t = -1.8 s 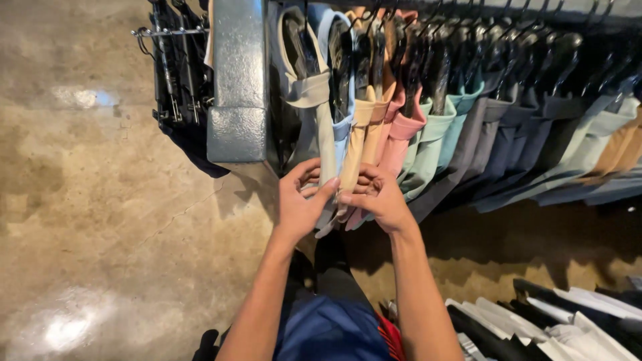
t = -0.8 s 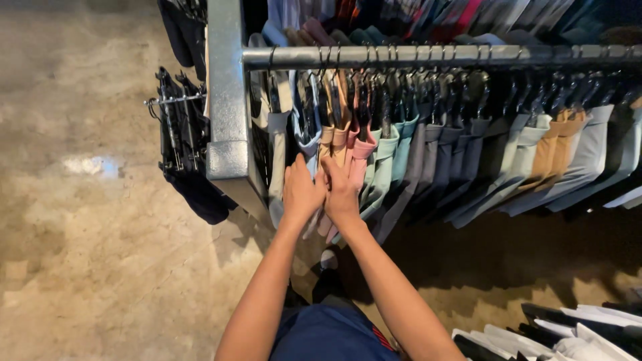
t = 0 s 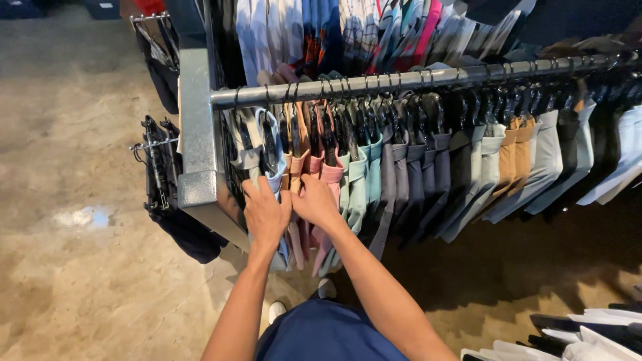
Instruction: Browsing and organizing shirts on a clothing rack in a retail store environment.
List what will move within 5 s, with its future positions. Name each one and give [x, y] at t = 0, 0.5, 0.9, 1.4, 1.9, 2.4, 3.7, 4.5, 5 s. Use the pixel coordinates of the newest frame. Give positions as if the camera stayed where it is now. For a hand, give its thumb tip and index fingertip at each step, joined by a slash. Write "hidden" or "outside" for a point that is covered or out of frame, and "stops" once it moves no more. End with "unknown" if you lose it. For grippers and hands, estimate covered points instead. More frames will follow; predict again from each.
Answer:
left hand: [284, 195]/[267, 184] [282, 190]/[261, 179] [277, 178]/[262, 165] [262, 134]/[258, 138] [293, 186]/[282, 177] [266, 180]/[253, 164] [287, 186]/[280, 188] [315, 150]/[305, 151] [312, 157]/[294, 146]
right hand: [289, 195]/[300, 188] [284, 187]/[293, 153] [278, 178]/[295, 151] [266, 140]/[266, 128] [251, 138]/[265, 137] [251, 132]/[267, 131] [289, 178]/[294, 161] [343, 182]/[346, 146] [314, 173]/[323, 151]

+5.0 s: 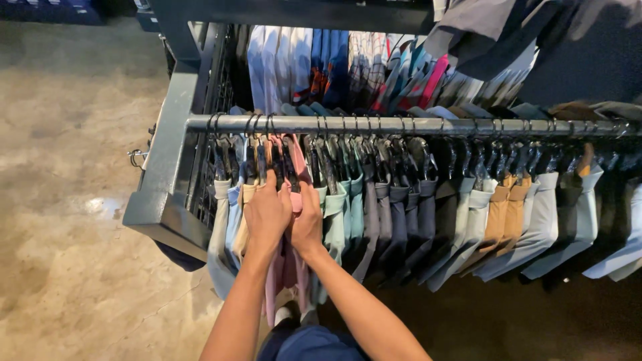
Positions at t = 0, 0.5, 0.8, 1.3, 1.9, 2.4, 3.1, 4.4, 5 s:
left hand: [284, 188]/[270, 174] [304, 188]/[299, 176] [318, 186]/[306, 185] [309, 186]/[303, 193] [333, 183]/[326, 178] [361, 177]/[353, 174] [337, 179]/[326, 176] [375, 203]/[354, 193] [368, 227]/[357, 233]
right hand: [286, 204]/[300, 183] [286, 221]/[296, 186] [321, 210]/[327, 189] [327, 208]/[333, 184] [340, 189]/[336, 180] [362, 215]/[375, 189] [351, 207]/[348, 181] [377, 196]/[384, 183] [372, 214]/[379, 196]

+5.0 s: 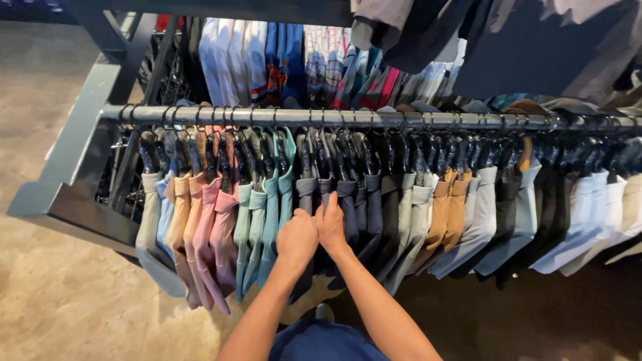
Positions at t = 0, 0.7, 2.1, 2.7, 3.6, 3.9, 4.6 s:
left hand: [311, 219]/[301, 225] [320, 195]/[314, 199] [382, 183]/[365, 176] [367, 184]/[359, 181] [399, 176]/[392, 168] [393, 174]/[383, 166] [435, 191]/[426, 192]
right hand: [323, 207]/[332, 190] [329, 213]/[331, 222] [391, 181]/[400, 169] [365, 181]/[368, 177] [414, 182]/[416, 169] [402, 176]/[404, 163] [463, 174]/[459, 173]

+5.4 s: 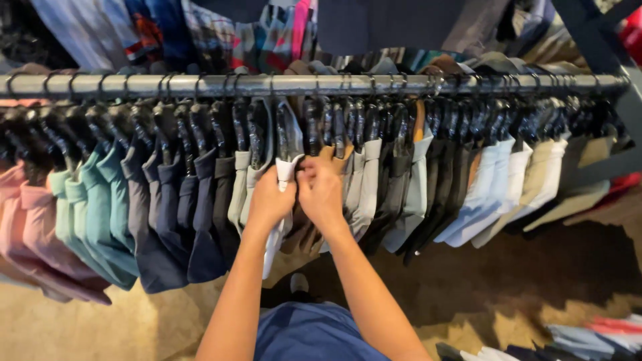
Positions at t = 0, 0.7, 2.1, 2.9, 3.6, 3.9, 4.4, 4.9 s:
left hand: [293, 181]/[289, 175] [294, 197]/[284, 205] [334, 165]/[314, 148] [327, 161]/[300, 141] [318, 164]/[320, 141] [328, 163]/[327, 139] [327, 165]/[326, 143] [337, 142]/[328, 124]
right hand: [300, 174]/[302, 165] [302, 184]/[310, 150] [341, 194]/[337, 183] [329, 205]/[352, 163] [350, 183]/[354, 152] [329, 205]/[349, 161] [341, 203]/[354, 160] [321, 177]/[329, 170]

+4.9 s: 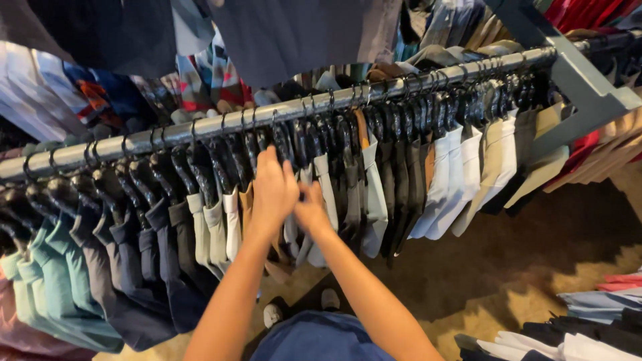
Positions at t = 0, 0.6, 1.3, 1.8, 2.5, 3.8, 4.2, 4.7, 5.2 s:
blue-gray polo shirt on wooden hanger: [374, 199] [374, 199] [374, 199] [374, 199] [368, 178] [391, 212] [381, 213] [339, 216] [343, 197]
left hand: [287, 165]/[275, 149] [281, 144]/[274, 152] [292, 164]/[292, 158] [292, 174]/[289, 165] [327, 190]/[329, 180] [323, 214]/[329, 203] [343, 207]/[328, 193] [334, 194]/[335, 184] [354, 212]/[343, 186]
right hand: [287, 199]/[295, 190] [279, 203]/[287, 188] [293, 202]/[300, 201] [304, 184]/[312, 174] [363, 173]/[372, 161] [423, 250]/[423, 230] [400, 236]/[404, 234] [329, 242]/[339, 217] [337, 235]/[337, 224]

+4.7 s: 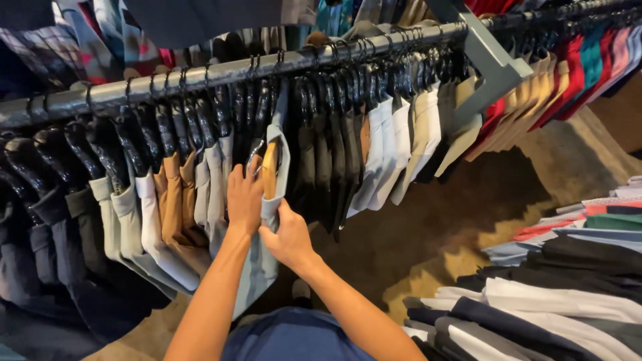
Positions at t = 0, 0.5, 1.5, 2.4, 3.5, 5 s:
blue-gray polo shirt on wooden hanger: [269, 201] [273, 180] [267, 170] [289, 178] [326, 181] [308, 200]
left hand: [266, 179]/[266, 168] [287, 195]/[274, 170] [265, 192]/[261, 184] [297, 177]/[283, 176] [245, 173]/[246, 163] [219, 180]/[219, 190]
right hand: [262, 229]/[271, 202] [272, 221]/[271, 209] [348, 177]/[337, 162] [305, 179]/[333, 158] [346, 165]/[351, 151] [311, 159]/[331, 152]

